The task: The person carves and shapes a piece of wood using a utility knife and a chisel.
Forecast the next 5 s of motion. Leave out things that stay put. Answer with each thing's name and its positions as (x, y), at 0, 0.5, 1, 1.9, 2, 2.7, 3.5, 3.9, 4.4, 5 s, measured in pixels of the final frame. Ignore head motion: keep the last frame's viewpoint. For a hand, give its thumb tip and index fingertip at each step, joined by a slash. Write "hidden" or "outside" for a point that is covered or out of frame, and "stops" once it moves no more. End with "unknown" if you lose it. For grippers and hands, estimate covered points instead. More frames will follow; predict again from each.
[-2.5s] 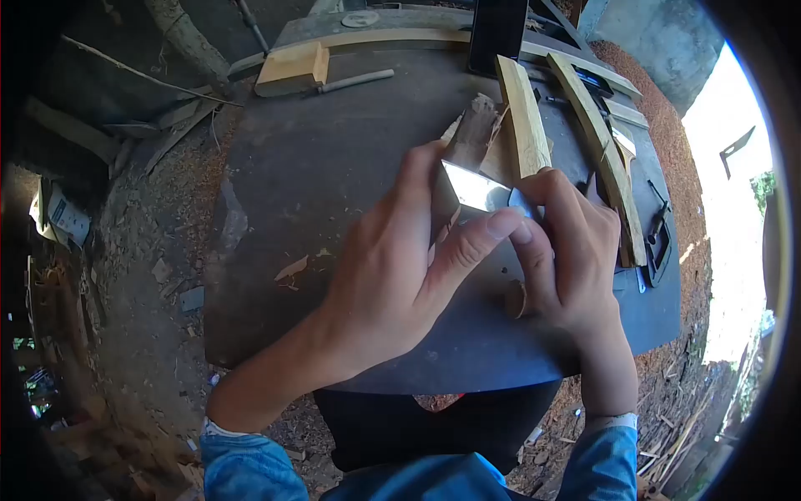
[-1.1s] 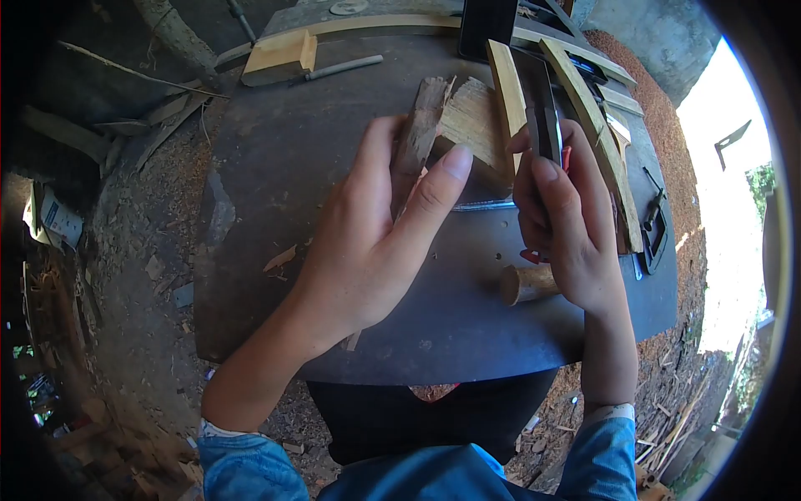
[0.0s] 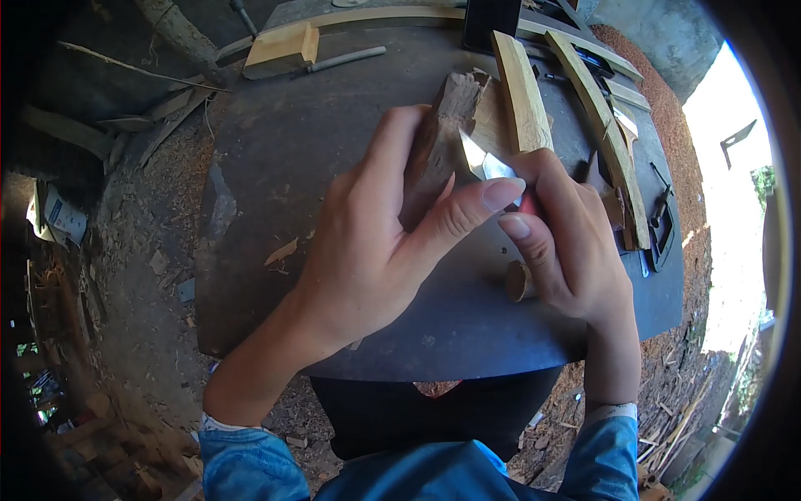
rough brown piece of wood: (428, 175) (419, 172) (426, 173) (428, 173) (433, 176) (439, 184) (437, 188) (441, 198) stops
red utility knife: (524, 198) (509, 185) (519, 199) (517, 195) (521, 198) (533, 213) (533, 215) (526, 207) (542, 220) (526, 210)
left hand: (503, 191)/(465, 134) (489, 176)/(453, 147) (496, 185)/(454, 148) (487, 188)/(454, 115) (491, 194)/(454, 108) (497, 212)/(438, 116) (504, 213)/(458, 137) (490, 204)/(462, 156) (512, 229)/(464, 146) (500, 214)/(466, 161)
right hand: (495, 227)/(504, 179) (475, 201)/(508, 170) (492, 217)/(503, 191) (500, 215)/(506, 187) (507, 219)/(511, 188) (512, 244)/(515, 201) (496, 250)/(512, 197) (473, 227)/(527, 178) (515, 253)/(520, 201) (492, 247)/(523, 192)

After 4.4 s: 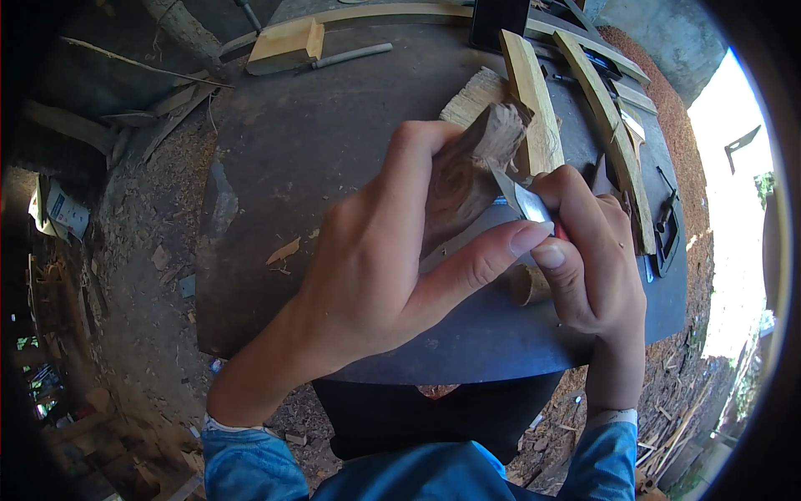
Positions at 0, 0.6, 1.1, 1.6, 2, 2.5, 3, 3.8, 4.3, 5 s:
rough brown piece of wood: (451, 200) (452, 204) (444, 195) (470, 178) (506, 181) (457, 183) (488, 215) (456, 180) (396, 186) (432, 195)
red utility knife: (553, 225) (536, 215) (548, 189) (614, 155) (623, 168) (522, 183) (615, 103) (564, 115) (520, 240) (521, 231)
left hand: (523, 235)/(474, 147) (511, 220)/(475, 162) (507, 203)/(483, 171) (494, 194)/(506, 176) (508, 196)/(513, 219) (479, 186)/(477, 180) (521, 234)/(499, 202) (462, 202)/(475, 192) (355, 95)/(439, 130) (365, 104)/(473, 125)
right hand: (525, 261)/(529, 205) (501, 254)/(532, 196) (516, 208)/(542, 167) (599, 171)/(575, 124) (582, 155)/(565, 134) (498, 202)/(521, 168) (589, 113)/(607, 120) (541, 131)/(569, 132) (475, 252)/(480, 206) (458, 226)/(469, 198)

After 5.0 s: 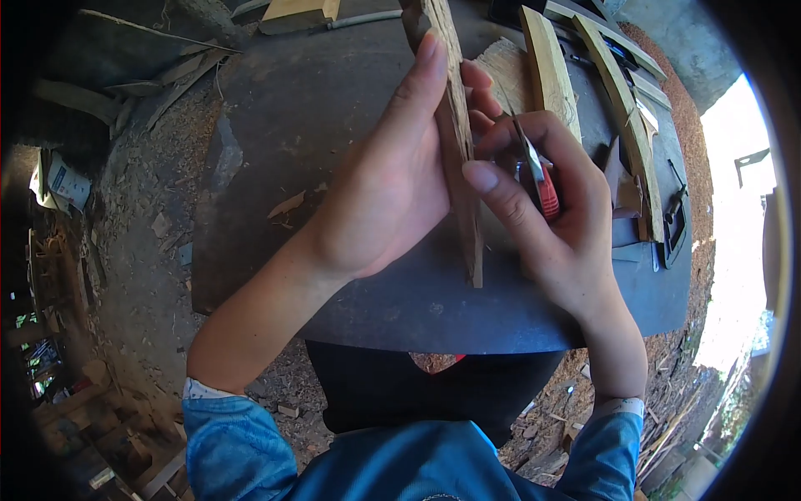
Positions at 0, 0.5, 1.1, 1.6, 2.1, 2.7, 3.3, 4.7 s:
rough brown piece of wood: (456, 138) (465, 138) (455, 136) (366, 94) (428, 39) (259, 248) (377, 291) (403, 316)
red utility knife: (543, 185) (544, 184) (540, 167) (565, 176) (610, 132) (501, 267) (439, 310) (428, 252)
left hand: (394, 37)/(500, 74) (368, 47)/(496, 96) (366, 36)/(459, 92) (270, 17)/(322, 45) outside unknown
right hand: (479, 174)/(491, 149) (485, 171)/(489, 150) (516, 157)/(522, 145) (501, 166)/(502, 120) (574, 106)/(545, 116) (484, 293)/(489, 233) (438, 330)/(448, 280) (424, 291)/(443, 287)

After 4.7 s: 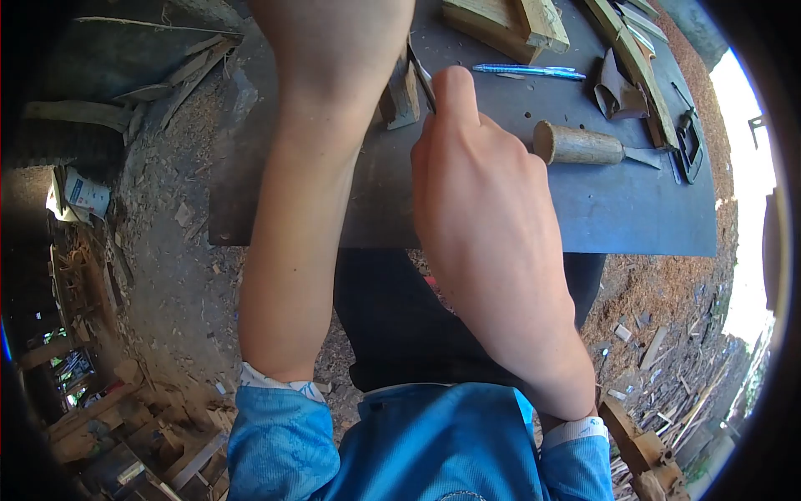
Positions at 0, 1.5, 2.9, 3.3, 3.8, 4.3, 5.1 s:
rough brown piece of wood: (399, 90) (370, 89) (381, 99) (409, 92) (415, 42) (341, 21) (361, 83)
red utility knife: (428, 91) (430, 79) (429, 81) (429, 84) (462, 155) (485, 170) (485, 170)
wooden-handled chisel: (598, 148) (598, 148) (598, 148) (598, 148) (598, 148) (719, 108) outside
right hand: (432, 135)/(449, 126) (418, 115)/(449, 142) (440, 155)/(451, 148) (451, 150)/(463, 152) (495, 182)/(503, 132) unknown

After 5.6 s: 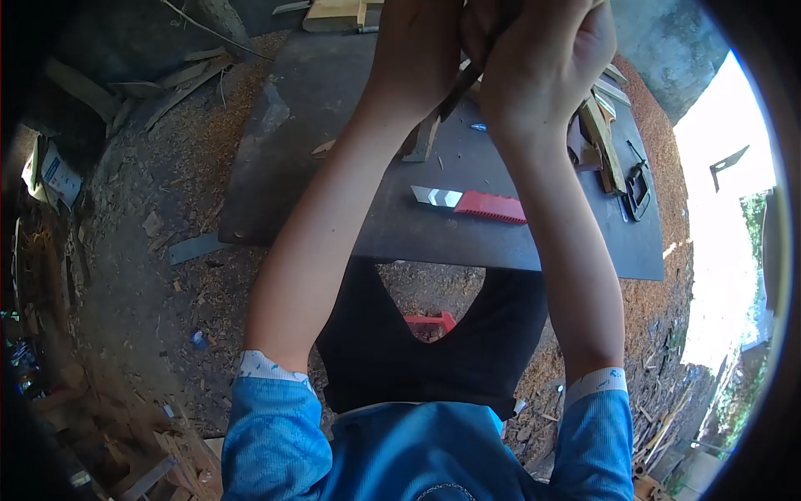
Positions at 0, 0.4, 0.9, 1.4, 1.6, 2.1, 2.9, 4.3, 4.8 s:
rough brown piece of wood: (423, 134) (433, 134) (432, 134) (432, 150) (443, 145) (448, 148) (430, 159) (445, 147) (455, 141)
wooden-handled chisel: (473, 70) (493, 44) (498, 50) (489, 62) (492, 60) (492, 31) (488, 55) hidden (497, 75)

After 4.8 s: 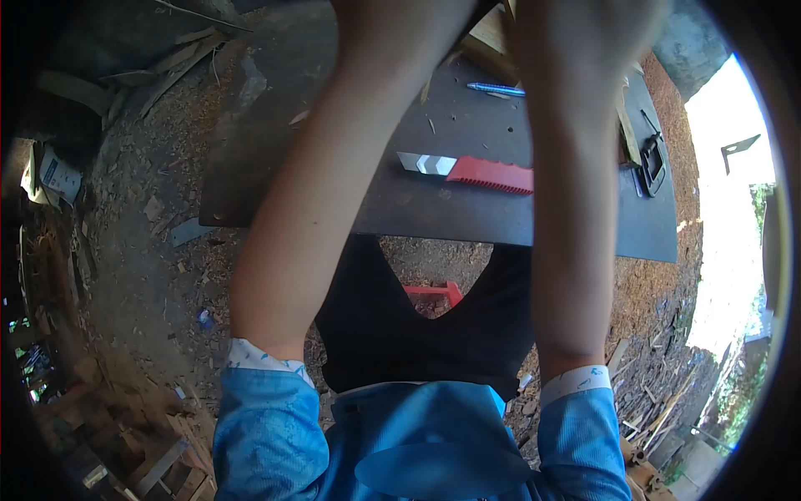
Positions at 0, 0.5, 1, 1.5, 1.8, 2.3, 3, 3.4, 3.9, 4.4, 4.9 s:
rough brown piece of wood: (425, 90) (421, 74) (403, 108) (431, 78) (404, 89) (406, 104) (440, 107) (423, 97) (405, 87) (414, 93) (409, 99)
wooden-handled chisel: (482, 13) outside (483, 9) outside outside outside (600, 22) (551, 34) outside outside outside

